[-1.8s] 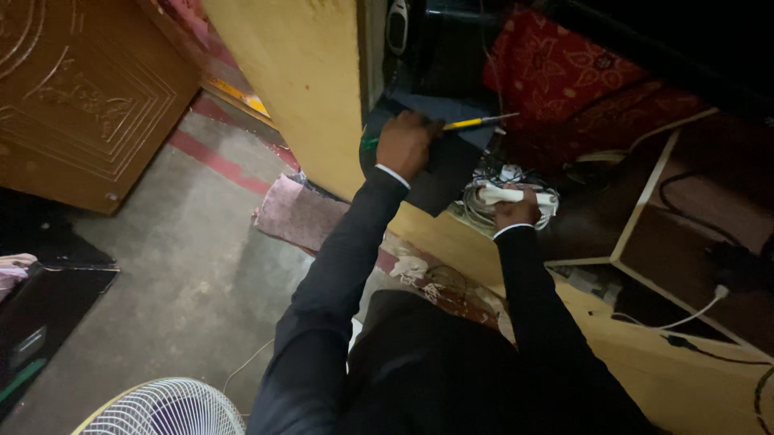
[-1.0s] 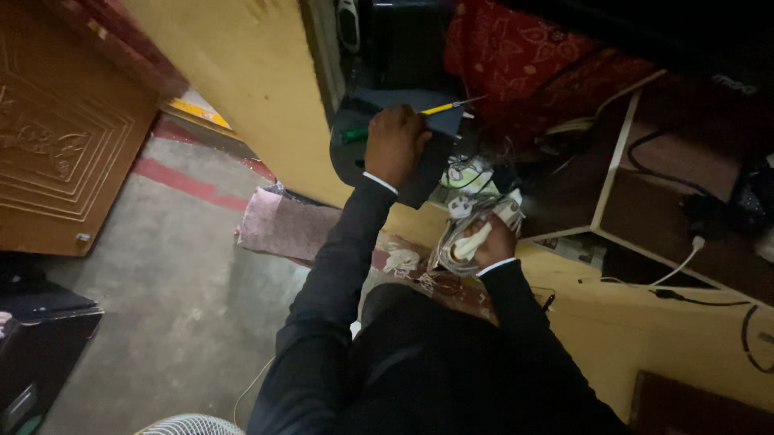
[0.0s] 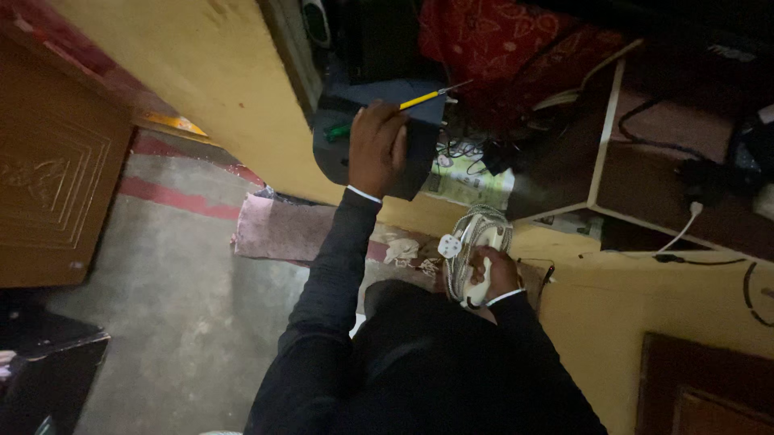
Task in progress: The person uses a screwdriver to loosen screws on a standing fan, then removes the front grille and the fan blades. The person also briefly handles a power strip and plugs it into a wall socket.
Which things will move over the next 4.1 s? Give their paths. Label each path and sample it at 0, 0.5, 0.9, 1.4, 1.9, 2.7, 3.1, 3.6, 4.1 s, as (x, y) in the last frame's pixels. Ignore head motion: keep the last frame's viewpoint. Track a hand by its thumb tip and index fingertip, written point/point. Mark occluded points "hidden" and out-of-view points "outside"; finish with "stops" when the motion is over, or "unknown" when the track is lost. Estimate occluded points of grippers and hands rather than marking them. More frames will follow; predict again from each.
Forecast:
white electric iron with wrapped cord: (476, 257) (523, 290) (580, 346) outside outside outside outside outside outside
left hand: (402, 129)/(402, 115) (522, 258)/(535, 247) (566, 354)/(589, 342) outside outside outside outside outside outside
right hand: (484, 248)/(480, 255) (508, 285)/(502, 284) (555, 349)/(559, 326) outside outside outside outside outside outside

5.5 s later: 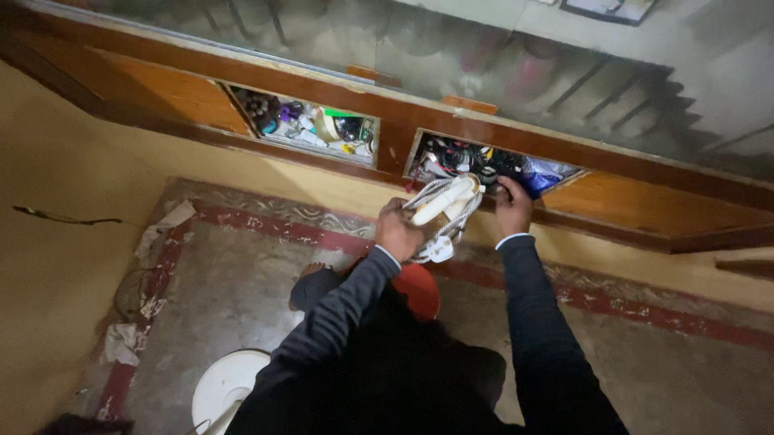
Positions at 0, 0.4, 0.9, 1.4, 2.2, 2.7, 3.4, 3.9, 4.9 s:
white electric iron with wrapped cord: (444, 211) (431, 231) (414, 270) (349, 291) (208, 394) (112, 419) (14, 378) outside outside
left hand: (428, 225)/(418, 220) (419, 247)/(402, 238) (406, 289)/(386, 274) (333, 325)/(326, 315) outside outside outside outside outside
right hand: (498, 183)/(500, 172) (525, 142)/(547, 128) (473, 234)/(499, 217) (406, 321)/(407, 313) (260, 389)/(258, 379) (177, 367)/(176, 360) (96, 272)/(100, 266) outside outside

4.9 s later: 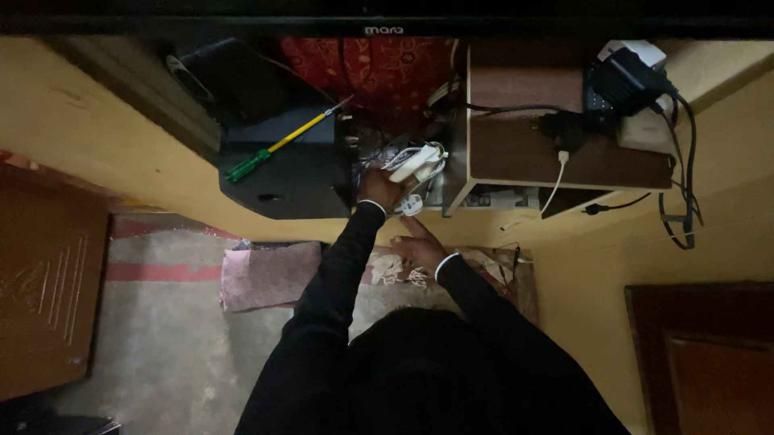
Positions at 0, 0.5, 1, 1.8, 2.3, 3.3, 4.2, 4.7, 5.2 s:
white electric iron with wrapped cord: (415, 170) (409, 169) (413, 167) (415, 168) (395, 182) stops
left hand: (413, 178)/(396, 177) (394, 180)/(386, 176) (392, 169)/(388, 164) (408, 176)/(403, 157) (391, 224)/(386, 208) (429, 238)/(427, 229) (311, 178)/(300, 172) (326, 173)/(315, 164) (321, 165)/(310, 158)
right hand: (399, 238)/(402, 217) (389, 234)/(397, 212) (399, 256)/(393, 250) (416, 260)/(411, 257) (428, 259)/(425, 258) (518, 283)/(512, 277) (519, 314)/(514, 308) (406, 257)/(407, 251) (365, 170)/(365, 164)

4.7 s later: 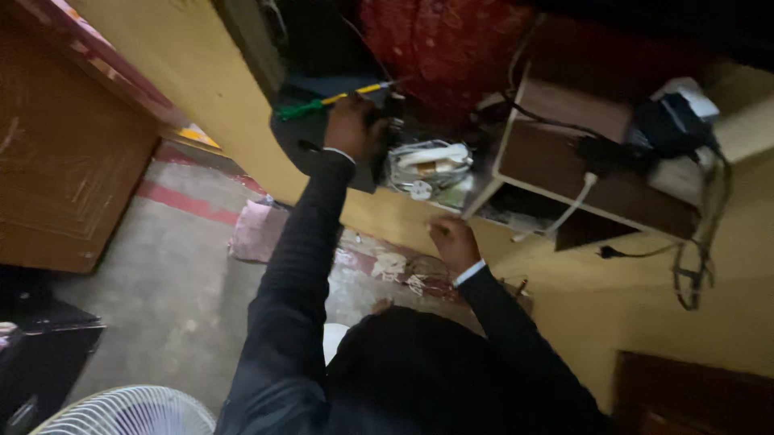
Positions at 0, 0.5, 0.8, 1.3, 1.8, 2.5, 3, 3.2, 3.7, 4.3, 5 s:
left hand: (383, 122)/(375, 110) (381, 112)/(373, 102) (378, 109)/(370, 98) stops
right hand: (431, 229)/(433, 224) (415, 138)/(417, 132) (401, 124)/(405, 121) (404, 126)/(409, 125) stops

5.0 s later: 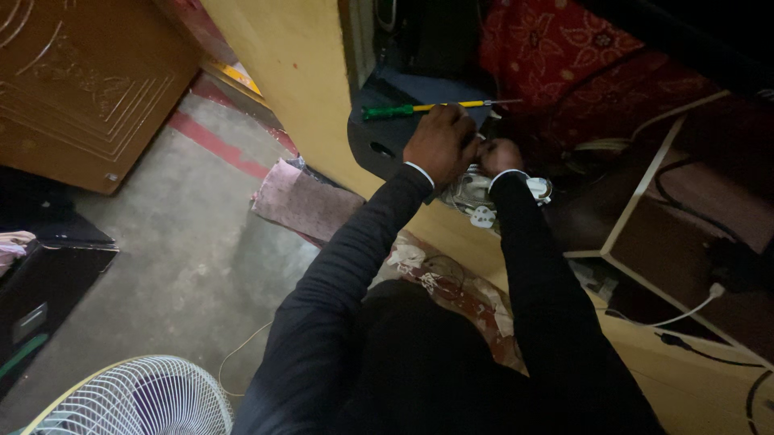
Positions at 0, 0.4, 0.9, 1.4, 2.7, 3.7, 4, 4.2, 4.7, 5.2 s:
right hand: (480, 149)/(484, 150) (483, 146)/(484, 149) (477, 147)/(480, 152) (474, 135)/(483, 148) (468, 149)/(477, 145) (480, 135)/(486, 129) (474, 136)/(477, 137) (475, 137)/(477, 135) (505, 139)/(504, 133) (491, 136)/(496, 126)

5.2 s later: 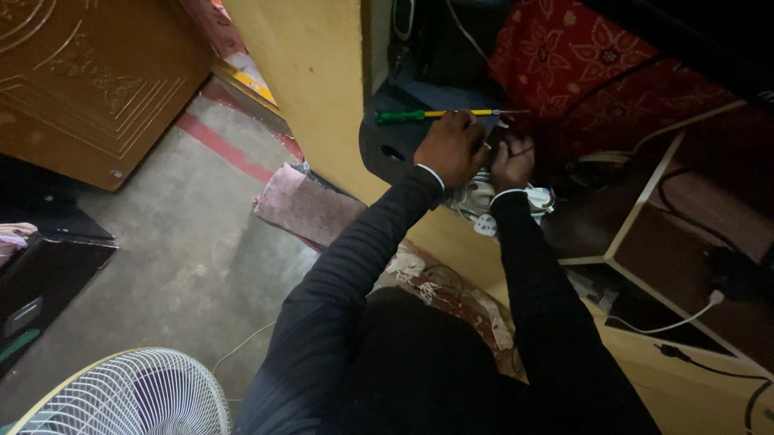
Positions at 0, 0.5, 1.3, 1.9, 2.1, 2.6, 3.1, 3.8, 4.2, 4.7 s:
right hand: (501, 144)/(507, 135) (501, 145)/(504, 137) (490, 146)/(491, 148) (487, 146)/(490, 149) (488, 147)/(494, 145) (484, 149)/(486, 146) (485, 150)/(492, 142) (480, 149)/(481, 143) (483, 141)/(498, 131) (479, 156)/(492, 148)

